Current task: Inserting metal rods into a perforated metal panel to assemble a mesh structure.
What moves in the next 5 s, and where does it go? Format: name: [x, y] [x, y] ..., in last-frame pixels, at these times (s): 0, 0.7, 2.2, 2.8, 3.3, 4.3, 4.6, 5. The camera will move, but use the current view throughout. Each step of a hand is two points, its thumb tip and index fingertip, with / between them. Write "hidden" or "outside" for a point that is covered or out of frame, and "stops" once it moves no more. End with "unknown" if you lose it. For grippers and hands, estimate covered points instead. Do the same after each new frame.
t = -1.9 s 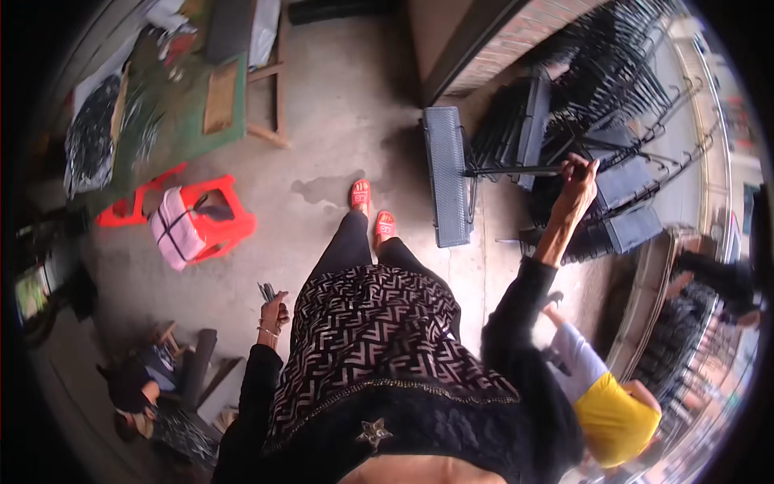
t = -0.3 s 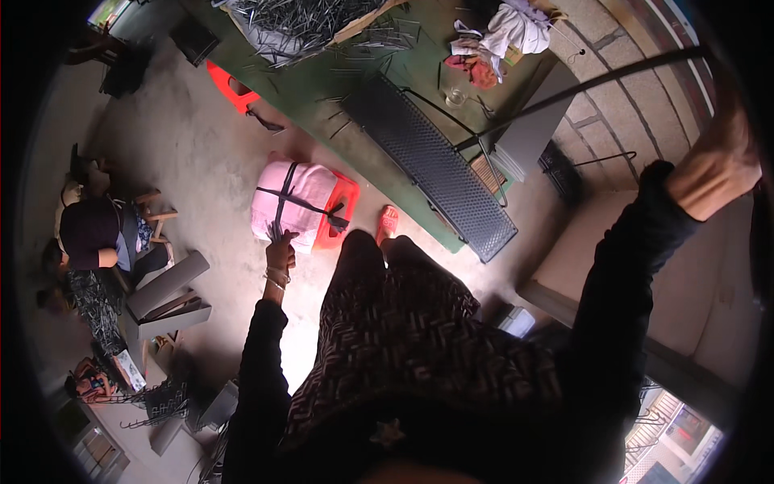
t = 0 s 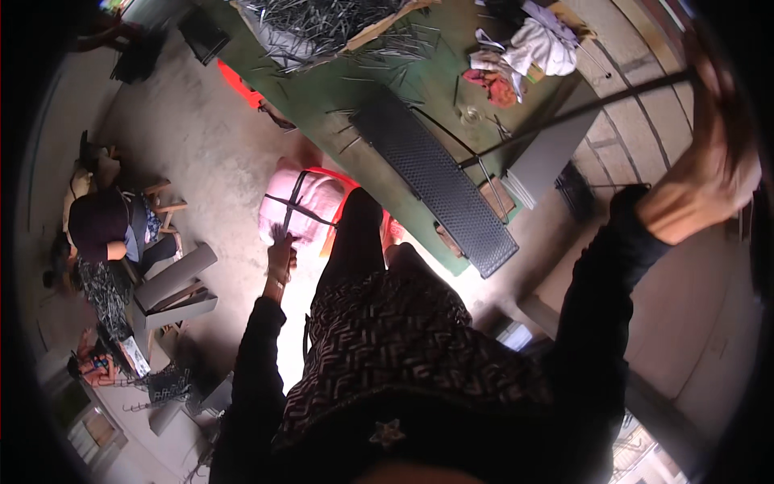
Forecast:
black perforated metal panel with pole frame: [435, 179] [472, 180] [453, 152] [455, 153] [474, 157] [441, 159] [424, 147] [424, 147]
bunch of thin metal rods: [279, 234] [405, 113] [362, 74] [360, 78] [380, 73] [347, 93] [376, 143] [391, 167]
left hand: [293, 234]/[303, 241] [404, 117]/[394, 125] [364, 81]/[356, 84] [358, 81]/[359, 81] [379, 77]/[379, 78] [350, 97]/[365, 108] [378, 151]/[383, 167] [395, 176]/[397, 191]

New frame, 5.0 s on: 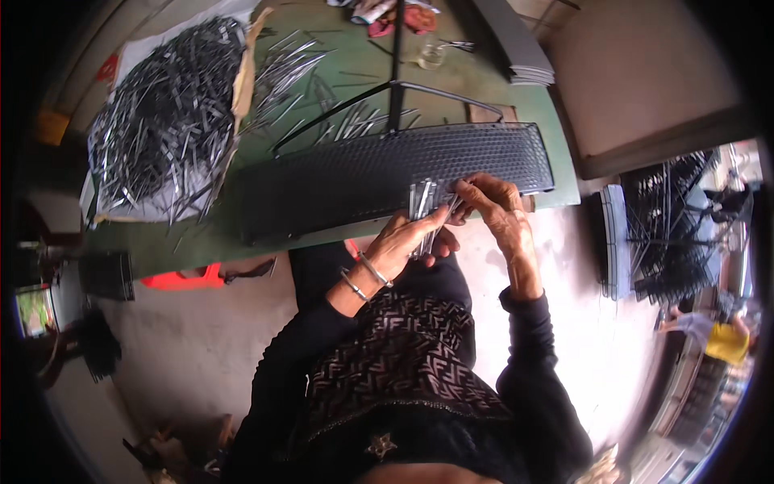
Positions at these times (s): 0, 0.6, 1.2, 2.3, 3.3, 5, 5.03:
bunch of thin metal rods: [423, 208] [427, 218] [449, 196] [461, 190] [468, 204] stops
left hand: [447, 206]/[458, 223] [441, 211]/[452, 222] [464, 201]/[474, 213] [491, 194]/[497, 198] [486, 198]/[496, 209] stops
right hand: [461, 184]/[458, 193] [565, 127]/[564, 125] [557, 119]/[557, 119] [501, 172]/[501, 168] [568, 127]/[564, 124] [538, 123]/[538, 118] [539, 123]/[539, 118]

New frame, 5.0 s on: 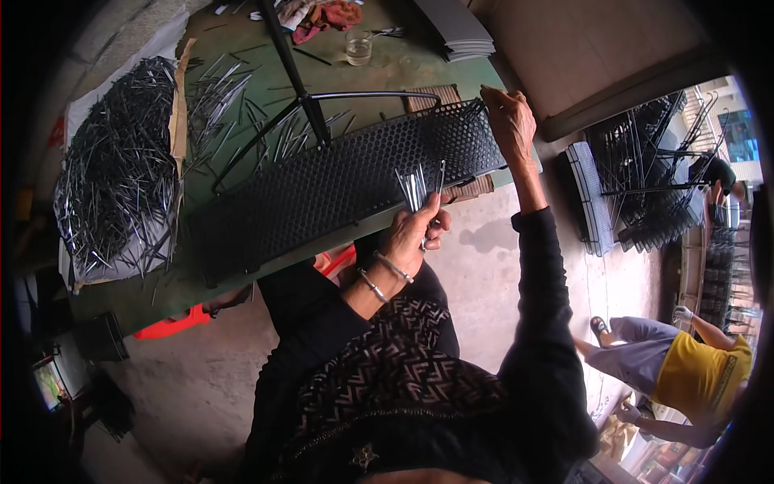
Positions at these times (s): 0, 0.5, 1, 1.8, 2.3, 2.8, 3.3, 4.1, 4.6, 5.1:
right hand: [485, 98]/[485, 93] [457, 162]/[454, 160] [508, 127]/[505, 128] [484, 101]/[485, 95] [454, 171]/[455, 168] [495, 154]/[491, 153] [514, 102]/[513, 102] [510, 103]/[509, 102] [492, 106]/[493, 103] [463, 166]/[463, 169]

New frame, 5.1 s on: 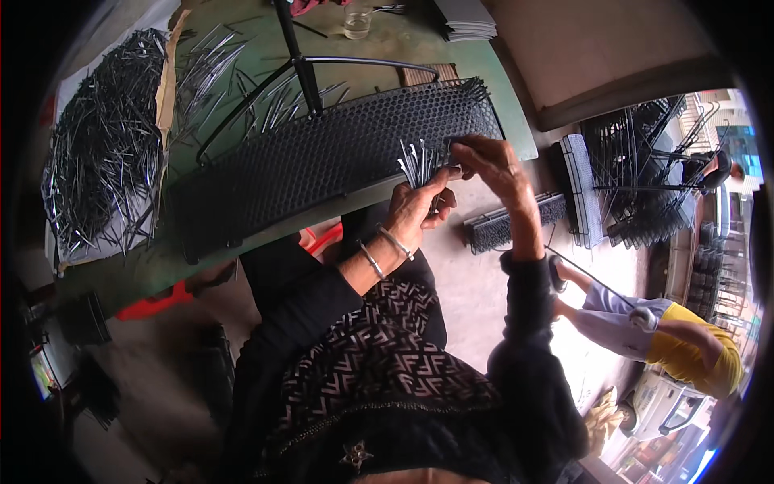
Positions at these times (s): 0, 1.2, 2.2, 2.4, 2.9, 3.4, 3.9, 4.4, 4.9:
bunch of thin metal rods: [421, 167] [421, 183] [428, 177] [421, 165] [421, 176] [421, 171] [424, 167] [420, 176] [417, 176]
left hand: [446, 171]/[455, 178] [433, 178]/[445, 184] [440, 178]/[449, 189] [443, 169]/[452, 176] [438, 179]/[449, 184] [440, 171]/[448, 180] [451, 170]/[459, 175] [437, 170]/[450, 180] [431, 177]/[442, 184]
right hand: [459, 143]/[458, 147] [520, 86]/[520, 85] [498, 96]/[498, 91] [493, 110]/[490, 109] [545, 97]/[544, 95] [496, 83]/[498, 83] [457, 155]/[456, 157] [504, 91]/[502, 88] [496, 77]/[492, 71]

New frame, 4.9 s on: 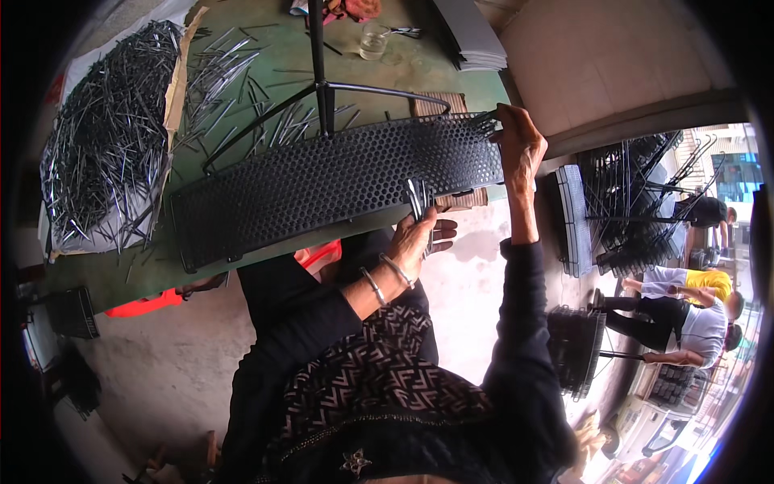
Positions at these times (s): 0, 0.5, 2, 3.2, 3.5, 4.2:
bunch of thin metal rods: [420, 204] [423, 206] [425, 195] [431, 195] [428, 194] [442, 210]
left hand: [433, 207]/[443, 213] [435, 209]/[445, 214] [442, 197]/[453, 208] [444, 196]/[456, 212] [444, 199]/[456, 212] [458, 219]/[466, 225]
right hand: [505, 113]/[502, 107] [509, 118]/[504, 109] [520, 144]/[518, 138] [492, 121]/[499, 112] [458, 177]/[455, 168] [471, 195]/[467, 194]

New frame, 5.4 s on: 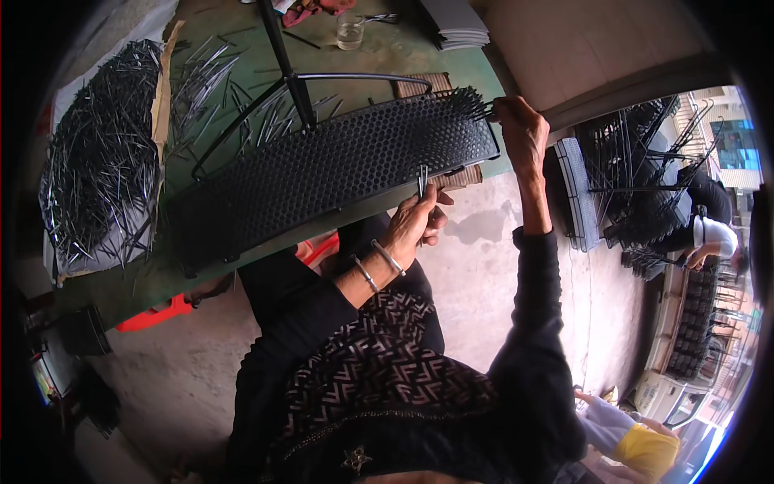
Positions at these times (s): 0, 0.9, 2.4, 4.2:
bunch of thin metal rods: [423, 183] [436, 187] [425, 205] hidden
left hand: [438, 184]/[445, 206] [446, 185]/[467, 209] [444, 209]/[457, 222] [298, 224]/[335, 221]
right hand: [504, 106]/[500, 102] [458, 159]/[453, 153] [512, 111]/[509, 105] [455, 140]/[443, 147]

